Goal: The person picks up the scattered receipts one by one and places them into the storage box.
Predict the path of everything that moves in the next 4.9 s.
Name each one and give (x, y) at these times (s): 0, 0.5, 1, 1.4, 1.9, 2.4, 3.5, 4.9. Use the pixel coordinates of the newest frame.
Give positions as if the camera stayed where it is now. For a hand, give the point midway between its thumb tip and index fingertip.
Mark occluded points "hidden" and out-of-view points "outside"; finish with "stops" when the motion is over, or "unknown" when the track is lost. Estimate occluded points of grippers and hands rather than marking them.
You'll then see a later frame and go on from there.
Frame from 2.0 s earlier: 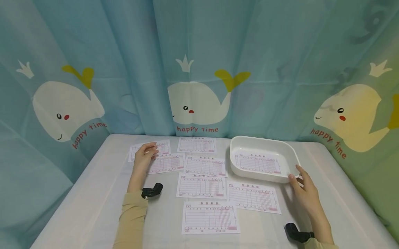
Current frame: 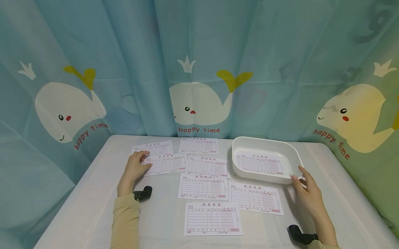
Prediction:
pink printed receipt: (165, 165) (165, 165) (164, 165) (161, 164) (159, 160) (162, 152) (181, 142) (245, 157)
left hand: (148, 159) (149, 159) (144, 158) (140, 156) (137, 151) (138, 146) (157, 142) (223, 149)

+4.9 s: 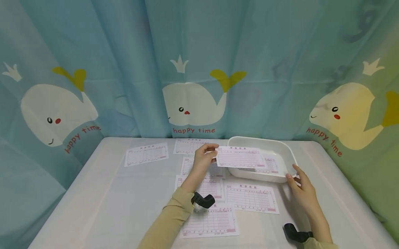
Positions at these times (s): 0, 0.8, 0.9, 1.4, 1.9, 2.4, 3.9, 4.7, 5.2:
pink printed receipt: (240, 157) (259, 157) (259, 158) (260, 161) (259, 162) (255, 166) stops
left hand: (218, 149) (243, 144) (244, 144) (245, 146) (247, 144) (244, 144) (196, 139) (179, 135) (177, 139)

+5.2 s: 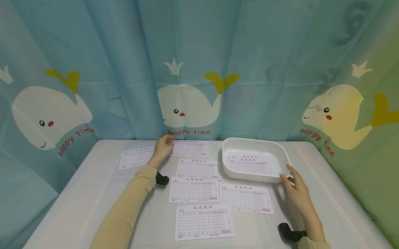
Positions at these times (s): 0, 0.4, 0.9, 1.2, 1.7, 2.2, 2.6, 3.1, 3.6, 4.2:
pink printed receipt: (190, 148) (190, 148) (190, 148) (190, 148) (191, 149) (191, 149) (191, 148) (191, 148) (194, 148) (208, 151)
left hand: (172, 141) (173, 144) (175, 145) (176, 146) (174, 145) (173, 143) (173, 143) (171, 143) (172, 145) (185, 148)

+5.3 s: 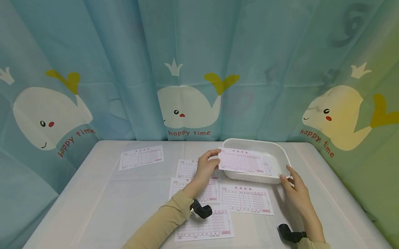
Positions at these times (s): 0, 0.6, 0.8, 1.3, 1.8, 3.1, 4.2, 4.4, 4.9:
pink printed receipt: (241, 160) (253, 161) (254, 161) (254, 163) (252, 163) (249, 165) stops
left hand: (220, 155) (237, 152) (239, 151) (240, 152) (237, 151) (214, 150) (174, 150) (166, 149) (148, 146)

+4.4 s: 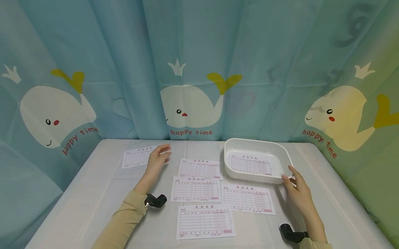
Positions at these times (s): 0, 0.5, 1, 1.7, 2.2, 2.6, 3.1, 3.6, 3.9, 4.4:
left hand: (169, 148) (150, 145) (135, 146) (124, 147) (126, 153) (129, 155) (130, 156) (129, 156) (127, 154) (125, 150)

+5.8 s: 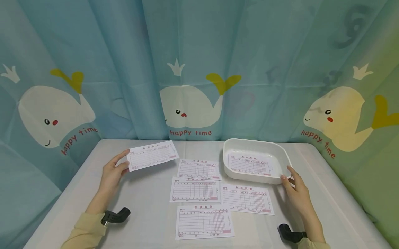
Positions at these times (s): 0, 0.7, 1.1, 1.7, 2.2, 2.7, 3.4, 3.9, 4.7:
pink printed receipt: (152, 155) (171, 156) (185, 157) (206, 158) (222, 155) (240, 158) (251, 157) (253, 160) (252, 161)
left hand: (126, 157) (146, 158) (162, 158) (184, 158) (200, 155) (217, 154) (234, 149) (238, 149) (238, 148)

